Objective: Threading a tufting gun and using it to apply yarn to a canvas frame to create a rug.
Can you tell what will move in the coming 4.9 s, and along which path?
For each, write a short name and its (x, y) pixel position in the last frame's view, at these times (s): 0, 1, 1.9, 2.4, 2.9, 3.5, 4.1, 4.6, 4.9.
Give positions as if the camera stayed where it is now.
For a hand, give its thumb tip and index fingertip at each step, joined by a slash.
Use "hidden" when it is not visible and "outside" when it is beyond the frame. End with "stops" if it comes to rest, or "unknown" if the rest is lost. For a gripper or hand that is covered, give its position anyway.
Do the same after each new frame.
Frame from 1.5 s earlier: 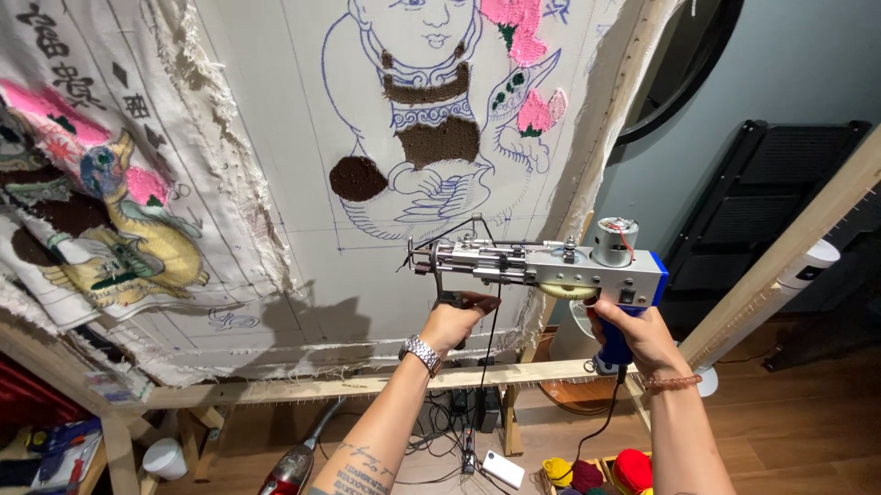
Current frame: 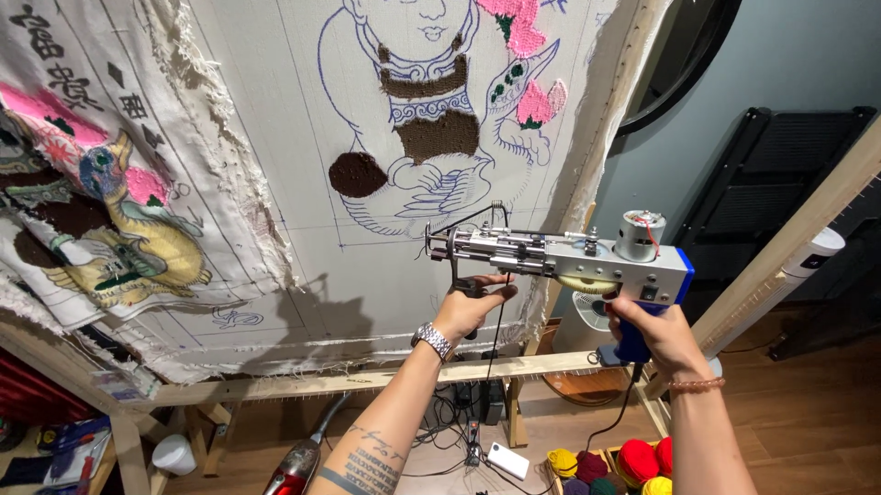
silver and blue tufting gun: (589, 267) (513, 311) (526, 308) (531, 306) (523, 308) (524, 309) (519, 304) (508, 294) (493, 291)
left hand: (514, 293)/(512, 281) (445, 320)/(439, 311) (467, 302)/(455, 304) (470, 292)/(458, 302) (464, 291)/(453, 300) (464, 291)/(452, 299) (461, 286)/(451, 294) (452, 266)/(445, 278) (442, 255)/(434, 265)
right hand: (613, 313)/(617, 312) (520, 361)/(527, 348) (512, 341)/(521, 351) (516, 331)/(519, 345) (506, 330)/(506, 342) (507, 329)/(507, 339) (505, 323)/(504, 333) (488, 314)/(502, 313) (483, 334)/(496, 329)

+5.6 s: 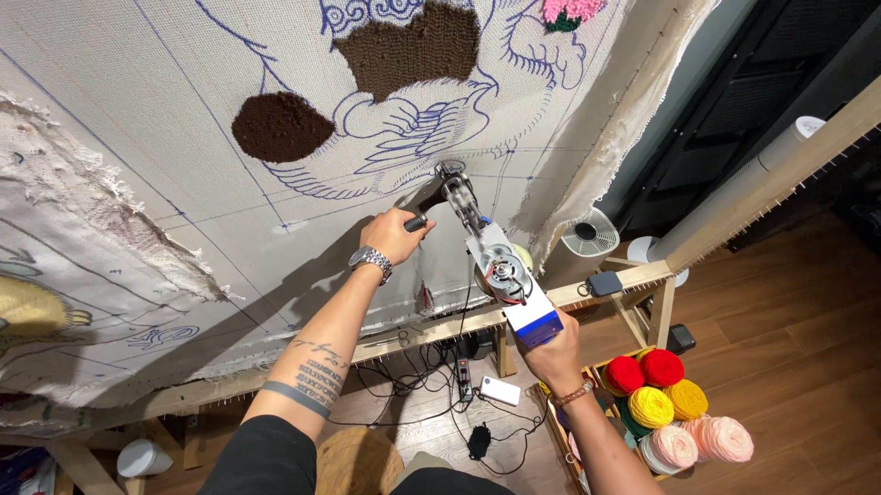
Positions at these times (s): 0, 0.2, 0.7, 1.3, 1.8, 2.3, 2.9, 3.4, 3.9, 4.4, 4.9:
silver and blue tufting gun: (501, 269) (499, 268) (498, 263) (506, 266) (573, 291) (595, 304) (635, 311) (619, 310) (595, 306) (588, 302) (568, 299)
left hand: (430, 227)/(420, 242) (429, 225)/(419, 240) (427, 221)/(419, 235) (430, 224)/(421, 239) (499, 276)/(507, 260) (511, 301)/(520, 285) (441, 201)/(450, 212) (452, 250)/(450, 247) (457, 209)/(456, 212) (488, 311)/(484, 273) (503, 291)/(498, 284)
right hand: (515, 330)/(532, 334) (516, 331)/(533, 333) (512, 329)/(533, 329) (514, 331)/(536, 324) (568, 342)/(577, 348) (595, 364)/(602, 376) (619, 369)/(623, 387) (603, 364)/(610, 384) (590, 357)/(596, 376) (581, 353)/(588, 374) (564, 354)/(569, 364)

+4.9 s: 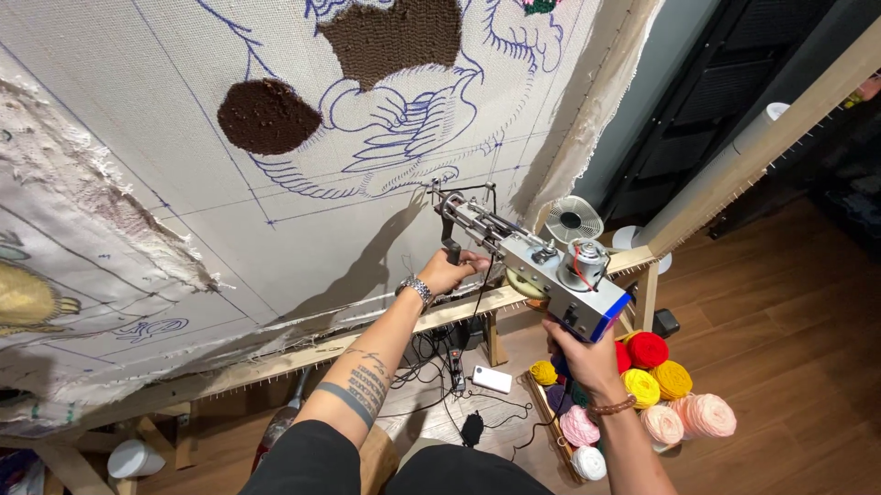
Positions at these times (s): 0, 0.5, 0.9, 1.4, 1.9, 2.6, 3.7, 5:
silver and blue tufting gun: (551, 271) (559, 267) (560, 262) (555, 268) (547, 265) (544, 257) (498, 241) (520, 244)
left hand: (489, 268)/(485, 262) (493, 261)/(491, 254) (487, 268)/(485, 268) (486, 271)/(475, 257) (478, 270)/(466, 258) (476, 264)/(465, 252) (430, 212)/(422, 228) (462, 228)/(457, 226)
right hand: (548, 320)/(552, 330) (556, 317)/(560, 335) (558, 311)/(564, 333) (557, 311)/(563, 328) (551, 305)/(556, 317) (546, 300)/(548, 305) (496, 304)/(519, 280) (516, 287)/(523, 287)

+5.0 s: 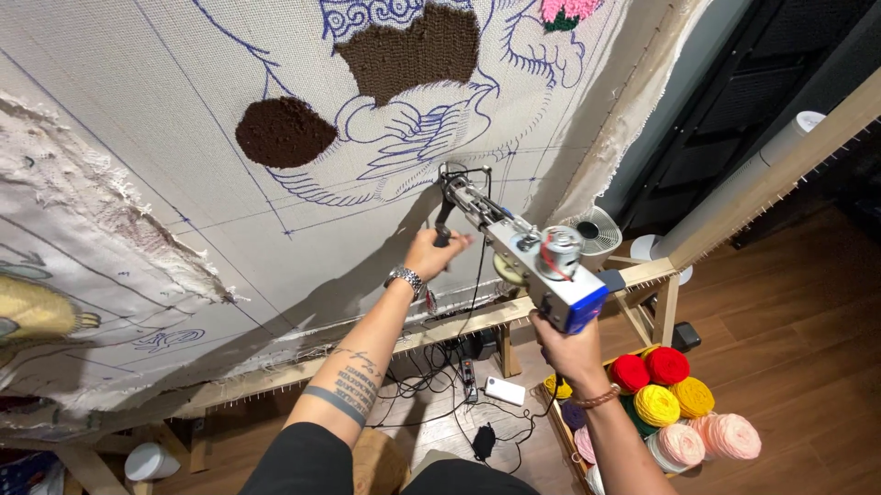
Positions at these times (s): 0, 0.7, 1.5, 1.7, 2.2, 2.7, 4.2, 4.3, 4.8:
silver and blue tufting gun: (537, 264) (626, 283) (627, 289) (624, 290) (611, 292) (605, 291) (575, 286) (575, 285) (552, 267)
left hand: (476, 244)/(471, 243) (535, 264)/(535, 257) (458, 195)/(429, 224) (456, 187)/(431, 221) (516, 278)/(510, 252) (520, 281)/(518, 277) (501, 276)/(493, 263) (499, 275)/(491, 262) (479, 252)/(471, 245)
right hand: (532, 311)/(540, 311) (613, 346)/(617, 361) (616, 349)/(630, 368) (612, 354)/(624, 366) (596, 353)/(606, 363) (596, 354)/(604, 370) (568, 344)/(574, 347) (566, 344)/(571, 348) (541, 324)/(542, 322)

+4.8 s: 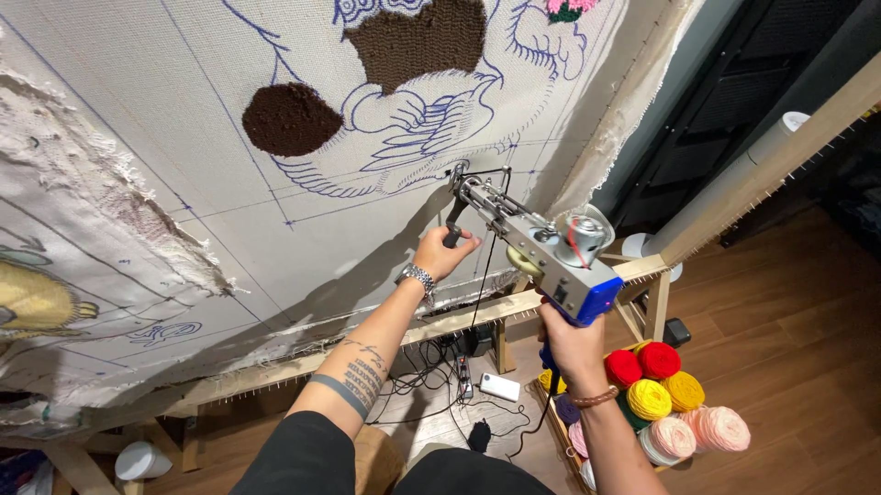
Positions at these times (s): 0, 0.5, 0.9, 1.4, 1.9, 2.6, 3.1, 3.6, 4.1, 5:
silver and blue tufting gun: (551, 257) (523, 262) (532, 260) (533, 253) (523, 245) (526, 241) (540, 246) (596, 264) (626, 277) (636, 288)
left hand: (478, 244)/(470, 238) (443, 219)/(433, 225) (440, 213)/(430, 220) (441, 208)/(431, 214) (446, 209)/(435, 218) (445, 206)/(436, 214) (466, 223)/(453, 230) (518, 258)/(515, 256) (532, 257)/(536, 257) (495, 232)/(499, 240)
right hand: (541, 310)/(543, 309) (510, 323)/(525, 317) (510, 315)/(505, 298) (521, 306)/(517, 298) (523, 307)/(553, 285) (531, 303)/(565, 276) (542, 310)/(580, 278) (593, 325)/(601, 328) (614, 335)/(621, 333) (624, 344)/(624, 359)

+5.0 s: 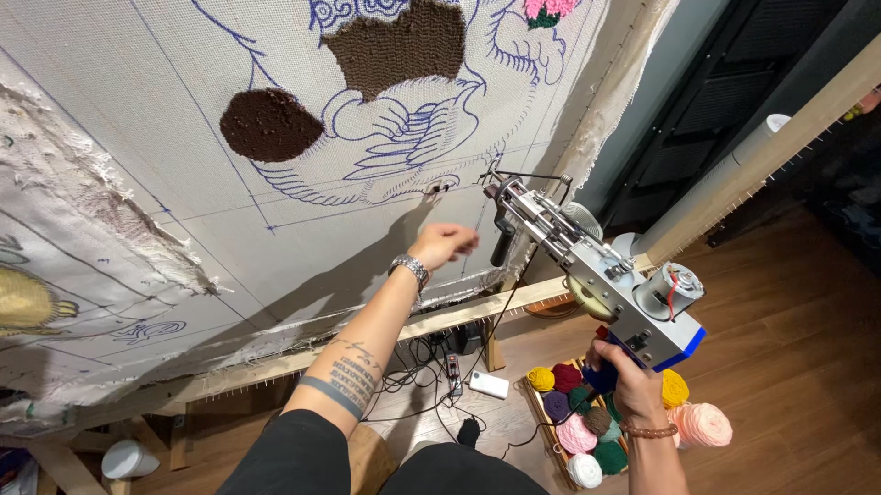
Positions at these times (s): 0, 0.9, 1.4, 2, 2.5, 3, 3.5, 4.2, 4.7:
silver and blue tufting gun: (610, 289) (611, 290) (594, 286) (570, 289) (562, 288) (551, 279) (546, 276) (510, 258) (498, 257)
left hand: (474, 232)/(479, 240) (447, 187)/(444, 197) (465, 231)/(470, 240) (503, 265)/(496, 272) (497, 272)/(488, 281) (496, 270)/(486, 269) (495, 264)/(484, 261) (468, 232)/(459, 226) (459, 223)/(459, 224)
right hand: (597, 344)/(597, 358) (598, 349)/(605, 357) (584, 348)/(591, 348) (566, 346)/(573, 349) (564, 347)/(570, 351) (544, 336)/(550, 337) (538, 332)/(546, 332) (490, 307)/(490, 322) (488, 311)/(518, 282)

